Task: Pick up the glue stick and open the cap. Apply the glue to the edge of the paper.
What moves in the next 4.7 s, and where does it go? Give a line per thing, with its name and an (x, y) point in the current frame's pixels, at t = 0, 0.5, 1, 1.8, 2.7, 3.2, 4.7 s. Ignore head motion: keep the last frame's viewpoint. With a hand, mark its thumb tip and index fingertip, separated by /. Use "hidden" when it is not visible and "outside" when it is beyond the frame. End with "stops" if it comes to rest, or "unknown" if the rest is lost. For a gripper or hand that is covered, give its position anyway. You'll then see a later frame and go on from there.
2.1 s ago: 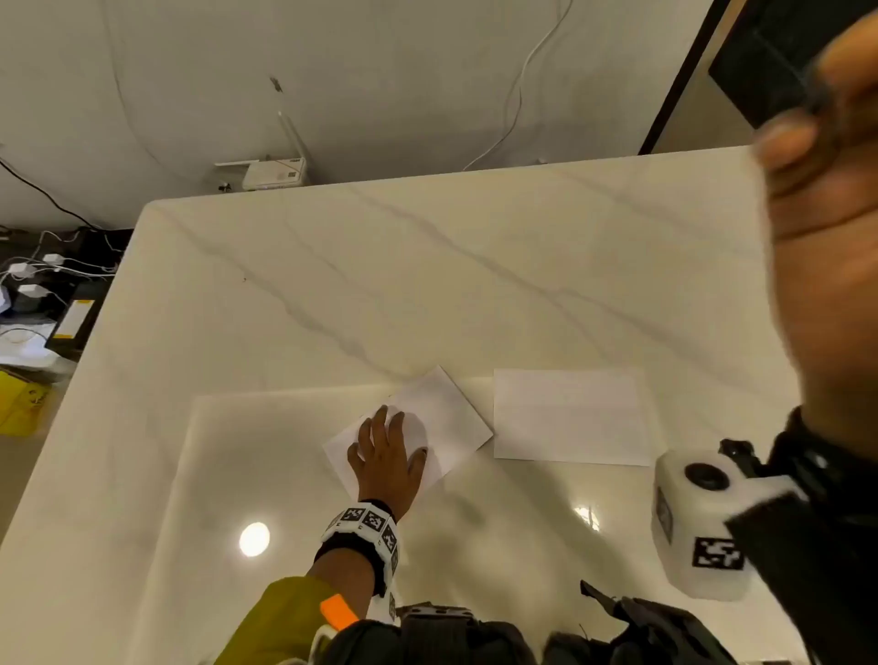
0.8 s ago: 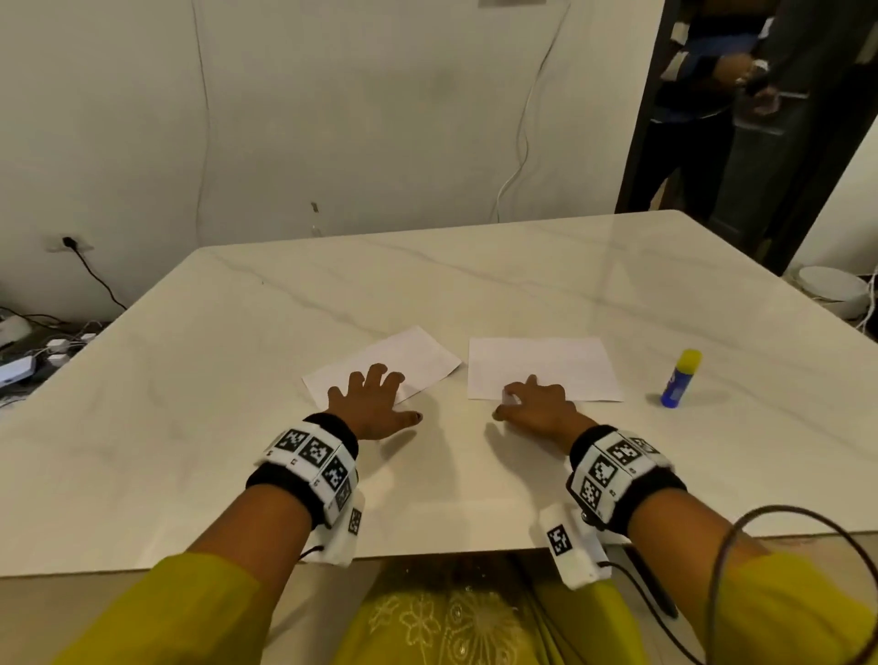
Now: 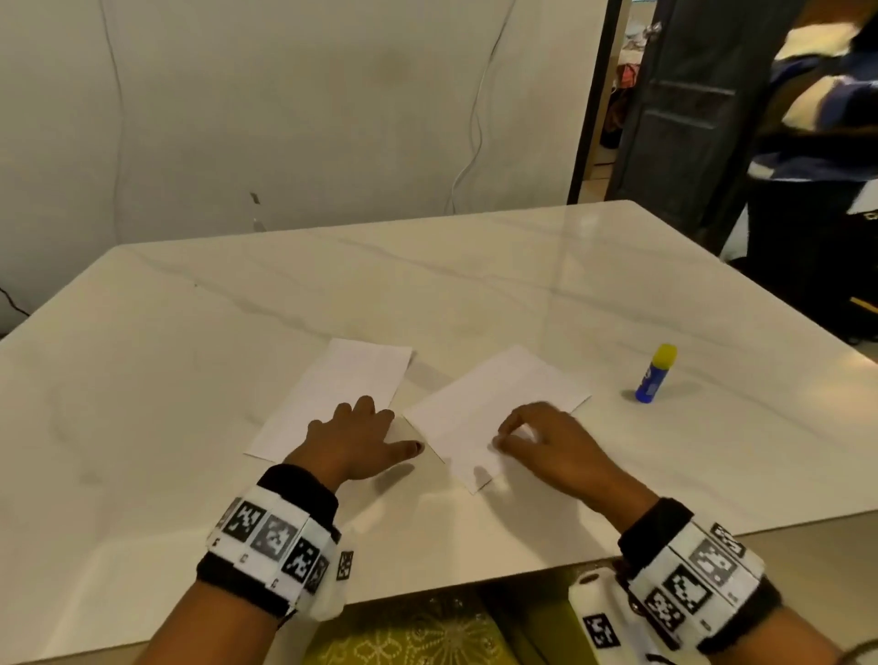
white paper sheet: (335, 399) (336, 402) (327, 436) stops
blue glue stick: (652, 380) (653, 377) (562, 378) (410, 379) (371, 416) (341, 433) (360, 394)
yellow glue stick cap: (664, 355) (665, 357) (582, 349) (395, 361) (211, 411) (180, 454) (157, 473)
left hand: (418, 443)/(386, 425) (366, 455)/(336, 433) (387, 417)/(372, 387) (394, 329)/(391, 338) (228, 419)/(213, 408) (180, 462)/(172, 450) (365, 368)/(355, 374)
right hand: (490, 437)/(495, 434) (627, 372)/(662, 367) (560, 373)/(566, 359) (393, 386)/(400, 369) (356, 423)/(361, 401) (329, 440)/(328, 414) (367, 410)/(362, 380)

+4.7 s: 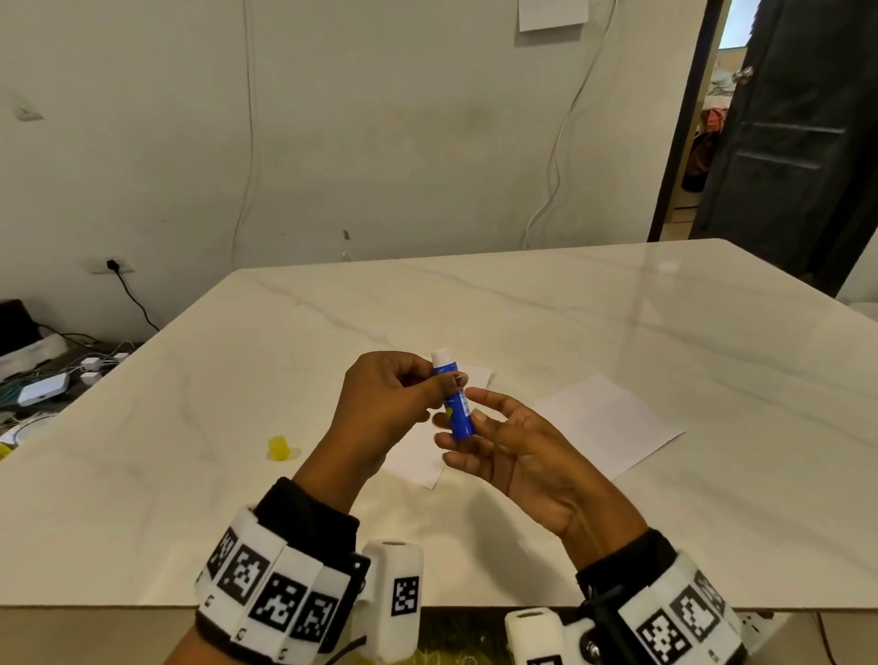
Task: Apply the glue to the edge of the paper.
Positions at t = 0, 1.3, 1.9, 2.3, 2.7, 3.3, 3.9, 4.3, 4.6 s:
white paper sheet: (428, 439) (428, 439) (428, 439) (428, 439) (428, 439) (428, 439) (428, 439) (428, 439) (429, 411)
blue glue stick: (454, 395) (455, 376) (447, 384) (451, 387) (460, 393) (461, 398) (505, 397) (563, 419) (607, 418)
left hand: (462, 370)/(449, 378) (455, 352)/(453, 358) (452, 361)/(446, 369) (453, 367)/(449, 375) (459, 374)/(455, 381) (463, 380)/(458, 384) (444, 373)/(450, 380) (421, 453)/(439, 390) (424, 463)/(442, 399)
right hand: (461, 410)/(454, 384) (479, 379)/(452, 382) (468, 390)/(445, 398) (482, 390)/(448, 408) (484, 404)/(450, 415) (497, 402)/(451, 416) (507, 407)/(475, 405) (552, 424)/(535, 421) (600, 425)/(583, 424)

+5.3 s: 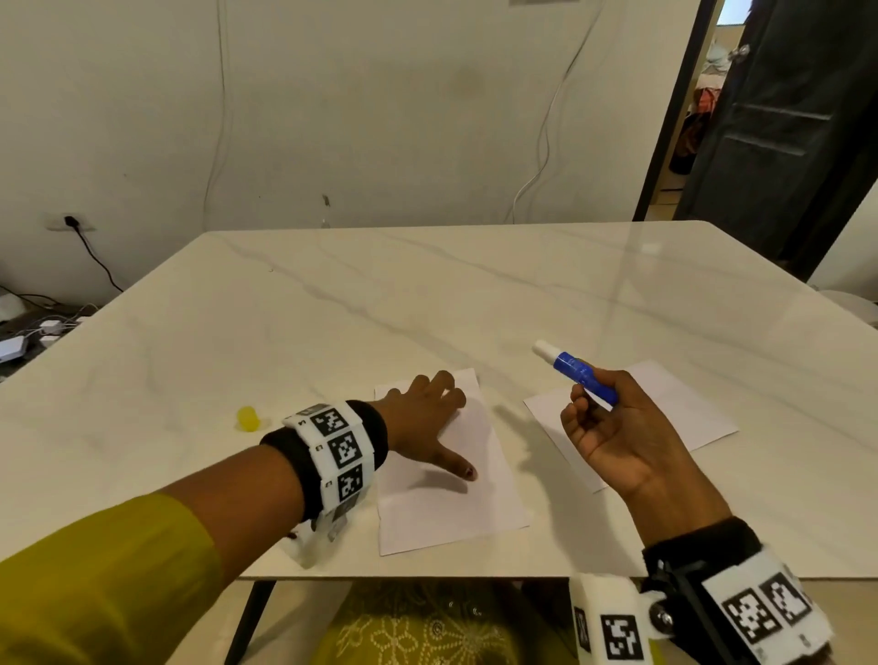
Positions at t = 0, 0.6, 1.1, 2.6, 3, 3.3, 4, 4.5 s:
blue glue stick: (576, 372) (503, 341) (480, 349) (489, 373) (491, 391) (493, 400) (505, 426) (518, 453)
left hand: (472, 482)/(465, 406) (468, 477)/(473, 384) (467, 478)/(467, 387) (471, 476)/(461, 374) stops
right hand: (589, 372)/(576, 370) (504, 320)/(500, 336) (468, 339)/(483, 352) (477, 365)/(494, 375) (478, 382)/(498, 392) (480, 392)/(499, 401) (490, 418)/(511, 426) (501, 442)/(517, 447)

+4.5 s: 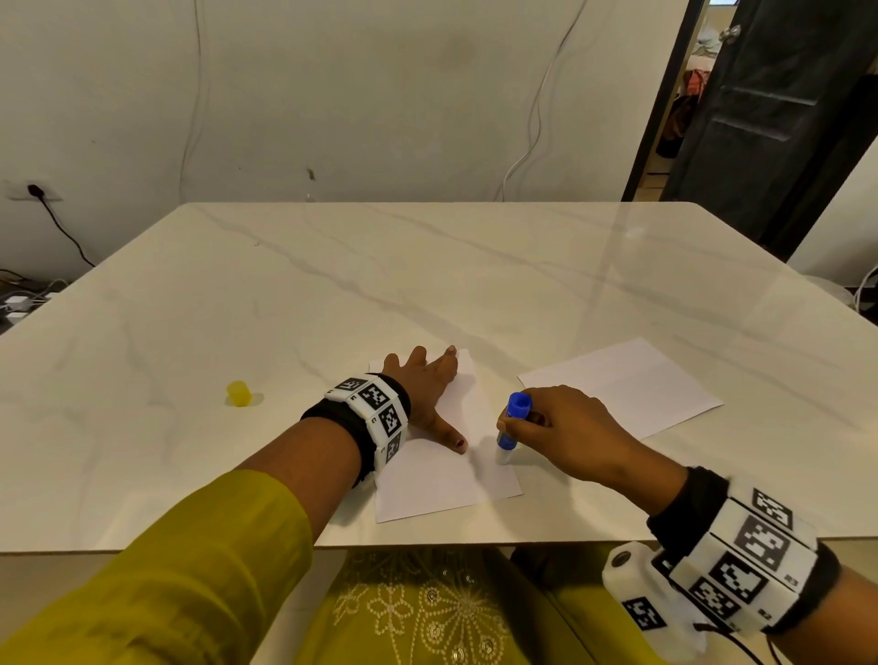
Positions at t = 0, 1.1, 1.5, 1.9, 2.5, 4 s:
white paper sheet: (439, 433) (421, 413) (413, 401) stops
blue glue stick: (513, 424) (543, 360) (521, 327) (520, 327) (502, 331) (513, 392)
left hand: (467, 451)/(453, 350) (459, 407)/(406, 351) (464, 376)/(435, 353) (474, 416)/(480, 371) stops
right hand: (497, 414)/(512, 419) (536, 345)/(535, 362) (514, 314)/(520, 332) (510, 315)/(523, 330) (493, 323)/(509, 334) (500, 382)/(522, 393)

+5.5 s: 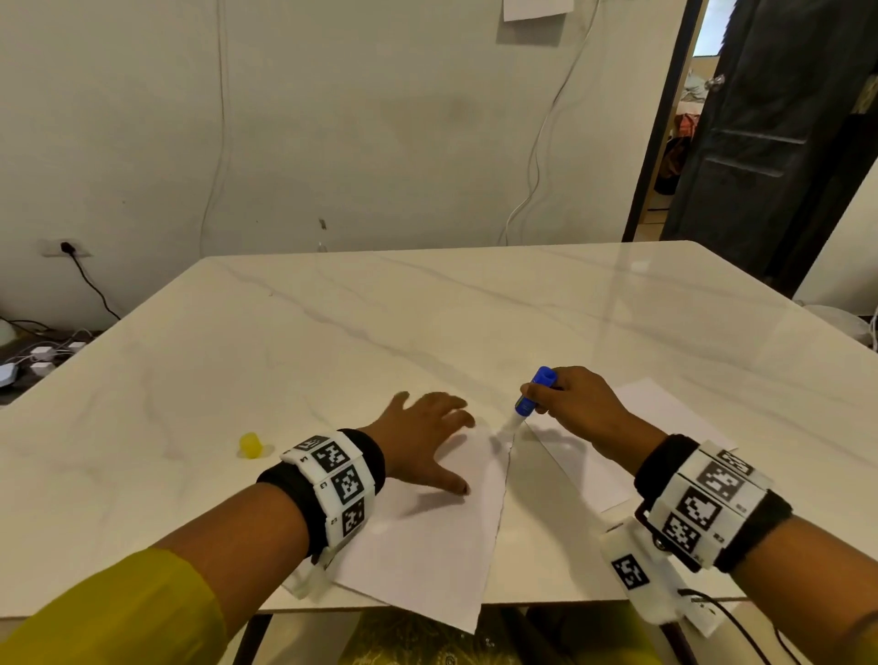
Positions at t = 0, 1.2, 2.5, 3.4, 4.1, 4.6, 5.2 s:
white paper sheet: (428, 510) (435, 480) (435, 480) (435, 480) (435, 480) (435, 480) (441, 469)
blue glue stick: (532, 398) (484, 372) (492, 423) (501, 460) (510, 502) (516, 523) (555, 400)
left hand: (469, 480)/(459, 416) (467, 480)/(462, 413) (469, 480)/(460, 414) (465, 479)/(459, 413) (465, 479)/(458, 413) (467, 479)/(459, 413) (465, 454)/(432, 411)
right hand: (524, 382)/(534, 403) (476, 367)/(490, 371) (479, 416)/(496, 416) (485, 451)/(505, 452) (493, 497)/(505, 477) (498, 513)/(509, 502) (546, 386)/(550, 406)

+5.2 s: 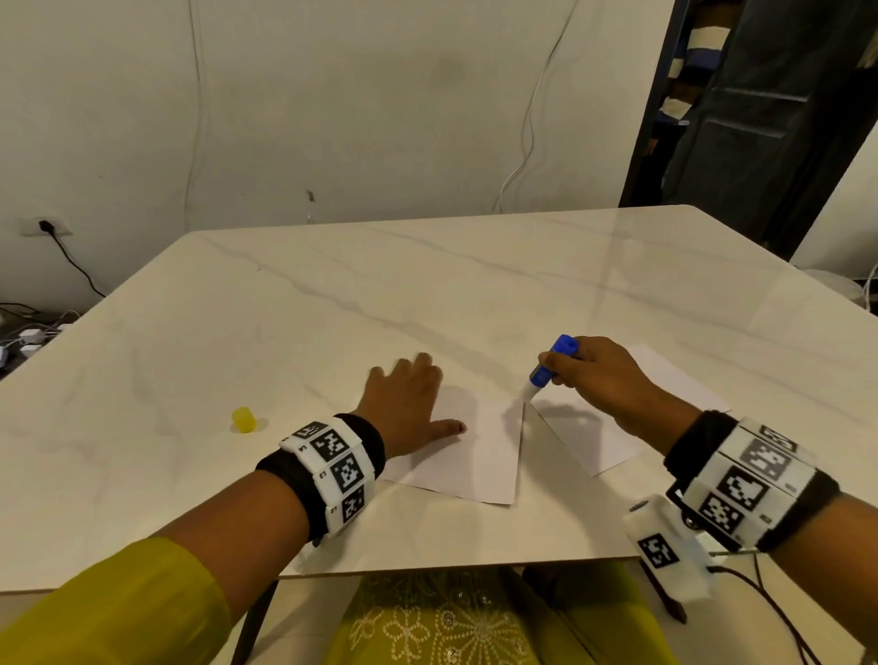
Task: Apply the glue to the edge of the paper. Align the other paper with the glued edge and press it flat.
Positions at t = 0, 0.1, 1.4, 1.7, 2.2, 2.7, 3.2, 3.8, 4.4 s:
blue glue stick: (550, 366) (543, 363) (522, 387) (525, 410) (531, 449) (559, 397) (510, 381) (230, 376) (208, 394)
left hand: (460, 422)/(426, 380) (484, 466)/(496, 406) (498, 471)/(498, 411) (499, 472)/(496, 410) (498, 472)/(497, 409) (496, 460)/(495, 414) (508, 395)/(510, 383) (243, 382)/(233, 378) (217, 407)/(207, 402)
right hand: (541, 352)/(545, 372) (532, 349)/(546, 369) (509, 377)/(532, 386) (514, 399)/(534, 413) (515, 436)/(531, 432) (588, 391)/(568, 391) (517, 400)/(514, 376) (525, 371)/(522, 357) (554, 418)/(580, 380)

